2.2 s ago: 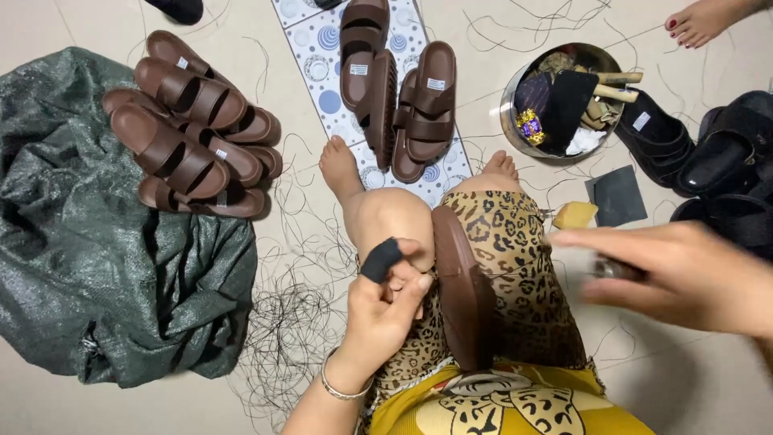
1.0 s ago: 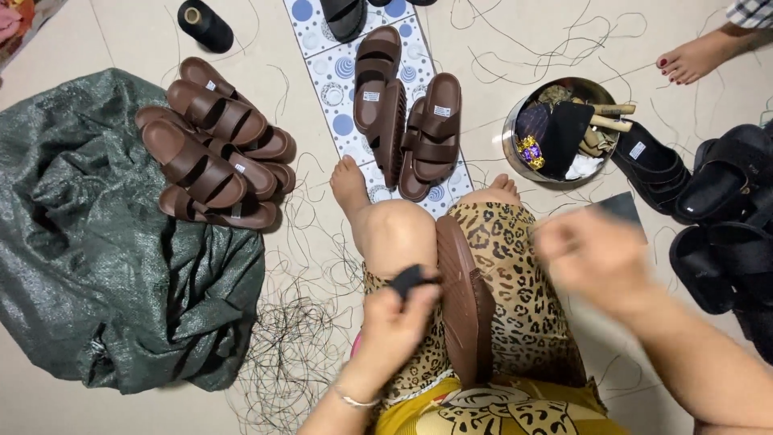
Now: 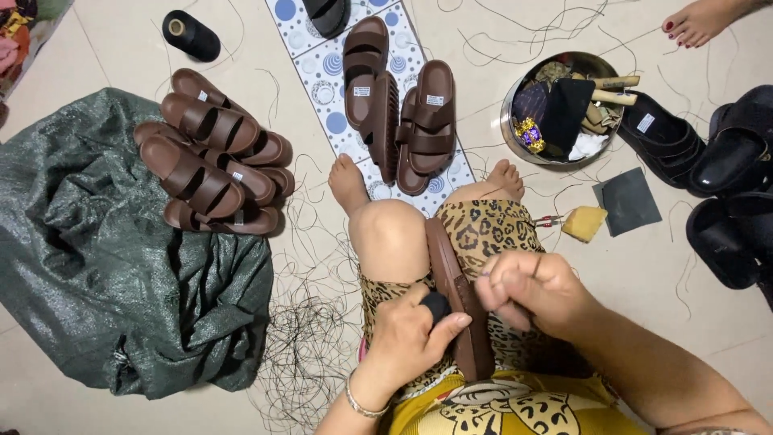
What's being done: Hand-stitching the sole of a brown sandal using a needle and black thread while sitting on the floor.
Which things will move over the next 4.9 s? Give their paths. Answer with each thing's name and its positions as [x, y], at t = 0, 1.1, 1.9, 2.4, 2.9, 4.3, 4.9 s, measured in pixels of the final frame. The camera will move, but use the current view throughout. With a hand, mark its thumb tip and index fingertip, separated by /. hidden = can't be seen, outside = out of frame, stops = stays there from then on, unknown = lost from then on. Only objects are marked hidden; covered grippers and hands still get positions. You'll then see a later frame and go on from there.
wooden-handled stitching awl: [517, 311] [511, 261] [472, 263] [489, 269] [492, 261] [560, 251] [524, 270]
black stitching thread: [473, 278] hidden hidden hidden hidden [419, 266] [425, 260]
left hand: [466, 318]/[422, 334] [455, 306]/[435, 231] [465, 293]/[434, 232] [476, 308]/[435, 229] [476, 297]/[442, 224] [393, 264]/[385, 241] [404, 269]/[405, 254]
right hand: [506, 279]/[497, 306] [555, 271]/[468, 267] [477, 272]/[483, 260] [509, 280]/[475, 252] [514, 272]/[472, 249] [538, 261]/[543, 283] [483, 283]/[491, 297]

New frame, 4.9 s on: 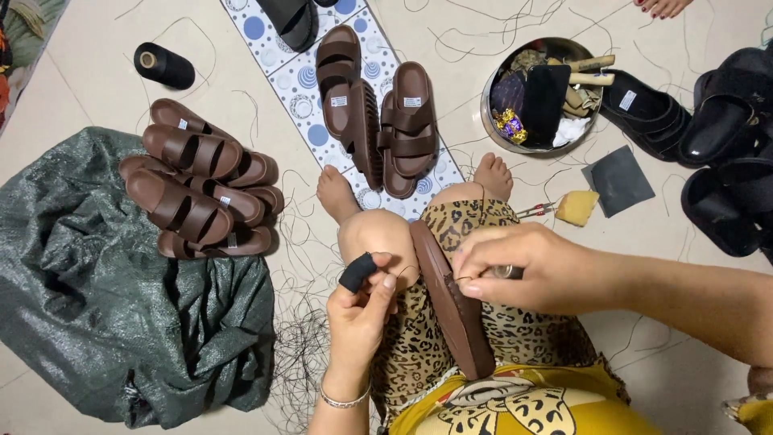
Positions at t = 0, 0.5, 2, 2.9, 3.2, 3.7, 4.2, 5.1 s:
wooden-handled stitching awl: [505, 272] [519, 229] [582, 193] [497, 277] [496, 269] [476, 277] [483, 282] [539, 272]
black stitching thread: [408, 271] [411, 280] [456, 277] hidden hidden [420, 288] [450, 290] [468, 267]
left hand: [391, 281]/[390, 265] [380, 279]/[393, 273] [401, 355]/[403, 368] [459, 312]/[425, 234] [462, 309]/[426, 237] [419, 301]/[408, 282] [450, 312]/[448, 298] [420, 297]/[418, 282]
right hand: [466, 290]/[476, 302] [481, 229]/[479, 255] [550, 168]/[545, 142] [521, 298]/[468, 280] [525, 297]/[470, 275] [479, 286]/[460, 266] [518, 284]/[477, 265] [513, 291]/[523, 303]

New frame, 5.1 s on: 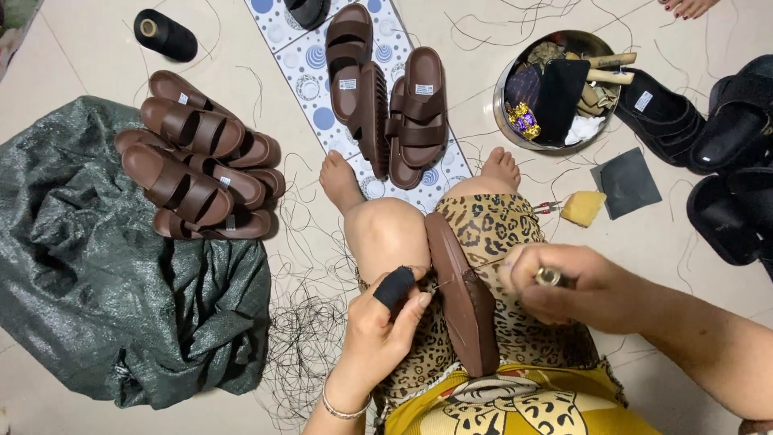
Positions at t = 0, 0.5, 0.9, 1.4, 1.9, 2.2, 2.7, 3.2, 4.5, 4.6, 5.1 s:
wooden-handled stitching awl: [551, 277] [536, 265] [526, 272] [514, 281] [528, 270] [508, 288] [610, 218] [549, 237] [575, 254] [565, 268] [522, 271]
red-handled thread snips: [546, 208] [546, 208] [546, 208] [546, 208] [546, 208] [546, 208] [546, 208] [531, 210] [567, 230] [545, 247] [476, 264]
black stitching thread: [476, 267] [479, 267] [434, 287] [459, 279] [471, 275] [473, 266] [457, 271] [431, 292] [448, 279] [449, 278] [433, 311]
left hand: [424, 295]/[423, 279] [426, 298]/[426, 280] [416, 304]/[418, 299] [436, 304]/[435, 289] [443, 317]/[405, 336] [445, 331]/[408, 357] [337, 318]/[345, 345] [299, 285]/[293, 274] [468, 273]/[446, 286] [446, 281]/[437, 282] [423, 298]/[425, 296]
right hand: [524, 295]/[532, 307] [521, 267]/[521, 284] [542, 219]/[523, 226] [490, 294]/[466, 254] [493, 279]/[479, 289] [490, 260]/[481, 283] [592, 179]/[594, 190] [536, 201]/[536, 214] [585, 204]/[541, 203] [553, 238]/[523, 225] [476, 275]/[479, 251]

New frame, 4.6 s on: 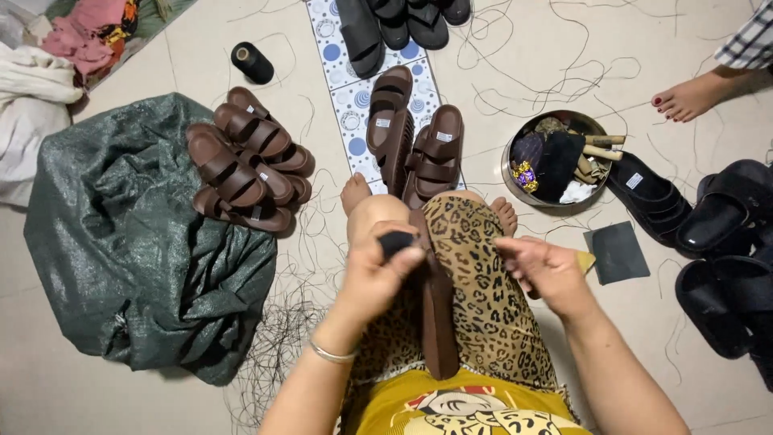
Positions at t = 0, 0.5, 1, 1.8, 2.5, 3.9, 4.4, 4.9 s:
brown sandal: [435, 296] [435, 296] [435, 296] [435, 296] [433, 290] [436, 289] [395, 252] [404, 254]
wooden-handled stitching awl: [530, 283] [467, 275] [470, 272] [495, 264] [492, 256] [573, 281] [576, 299] [472, 291]
red-handled thread snips: [515, 261] [458, 253] [460, 254] [488, 240] [491, 240] [560, 234] hidden hidden
black stitching thread: [423, 251] [402, 262] [354, 270] [344, 256] [344, 256] [344, 256] hidden hidden
left hand: [421, 258]/[414, 260] [396, 252]/[399, 254] [325, 273]/[334, 280] [275, 291]/[280, 287] [431, 281]/[402, 299] [457, 208]/[433, 213] [395, 289]/[376, 291] [404, 324]/[387, 281]
right hand: [521, 252]/[500, 242] [449, 267]/[454, 246] [451, 262]/[459, 249] [480, 245]/[477, 234] [482, 243]/[482, 229] [556, 237]/[564, 240] [566, 254]/[566, 251] [485, 295]/[467, 262]

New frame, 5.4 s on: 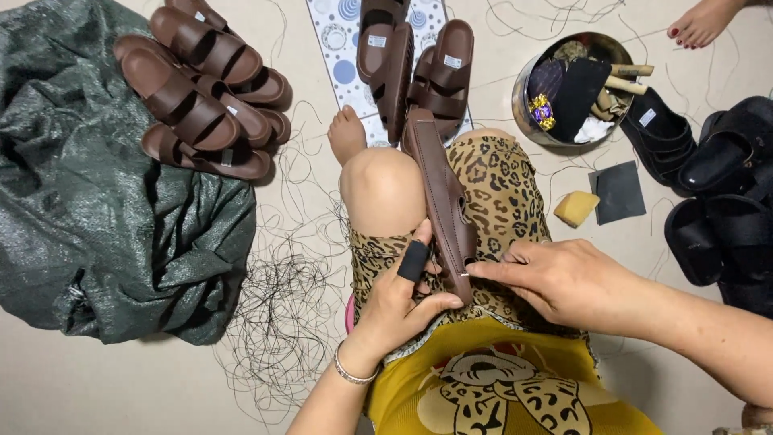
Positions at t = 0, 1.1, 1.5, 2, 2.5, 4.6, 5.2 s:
brown sandal: [442, 205] [444, 205] [444, 205] [444, 205] [444, 205] [444, 205] [457, 210]
wooden-handled stitching awl: [495, 271] [554, 333] [554, 333] [554, 333] [475, 281] hidden [512, 290]
black stitching thread: hidden hidden [411, 297] [455, 300] [426, 276] [462, 258] hidden
left hand: [462, 305]/[428, 231] outside [359, 311]/[394, 295] [447, 329]/[440, 296] [395, 284]/[397, 292] [206, 281]/[151, 287] [485, 304]/[468, 277]
right hand: [514, 285]/[472, 269] [449, 383]/[410, 370] [459, 332]/[417, 277] [495, 279]/[467, 280] [459, 272]/[461, 251] [739, 165]/[737, 137] [494, 266]/[478, 240]

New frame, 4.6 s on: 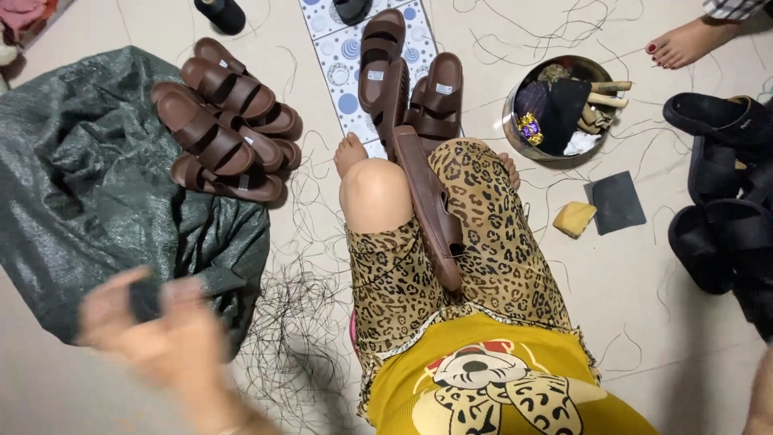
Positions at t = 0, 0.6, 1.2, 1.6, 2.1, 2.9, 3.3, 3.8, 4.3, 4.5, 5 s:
wooden-handled stitching awl: hidden [486, 275] [516, 266] [496, 274] [500, 281] [470, 274] [506, 274] [513, 275] [482, 296] [597, 192] [496, 288]
black stitching thread: [444, 253] hidden hidden hidden hidden [437, 290] [462, 281] [455, 289] [445, 306] [438, 258] [461, 279]
left hand: [220, 277]/[174, 279] [467, 293]/[447, 265] [359, 266]/[334, 244] [461, 317]/[427, 242] [463, 310]/[428, 240] [429, 309]/[429, 291] [452, 298]/[450, 285] [395, 301]/[392, 283] [449, 341]/[450, 360] [406, 281]/[407, 291] [379, 232]/[398, 233]
right hand: [701, 160]/[696, 136] [479, 263]/[464, 241] [520, 283]/[486, 258] [510, 302]/[472, 284] [530, 321]/[477, 292] [479, 288]/[470, 274] [525, 308]/[490, 277] [494, 299]/[481, 289] [457, 307]/[443, 300] [588, 183]/[574, 189] [500, 310]/[498, 298]

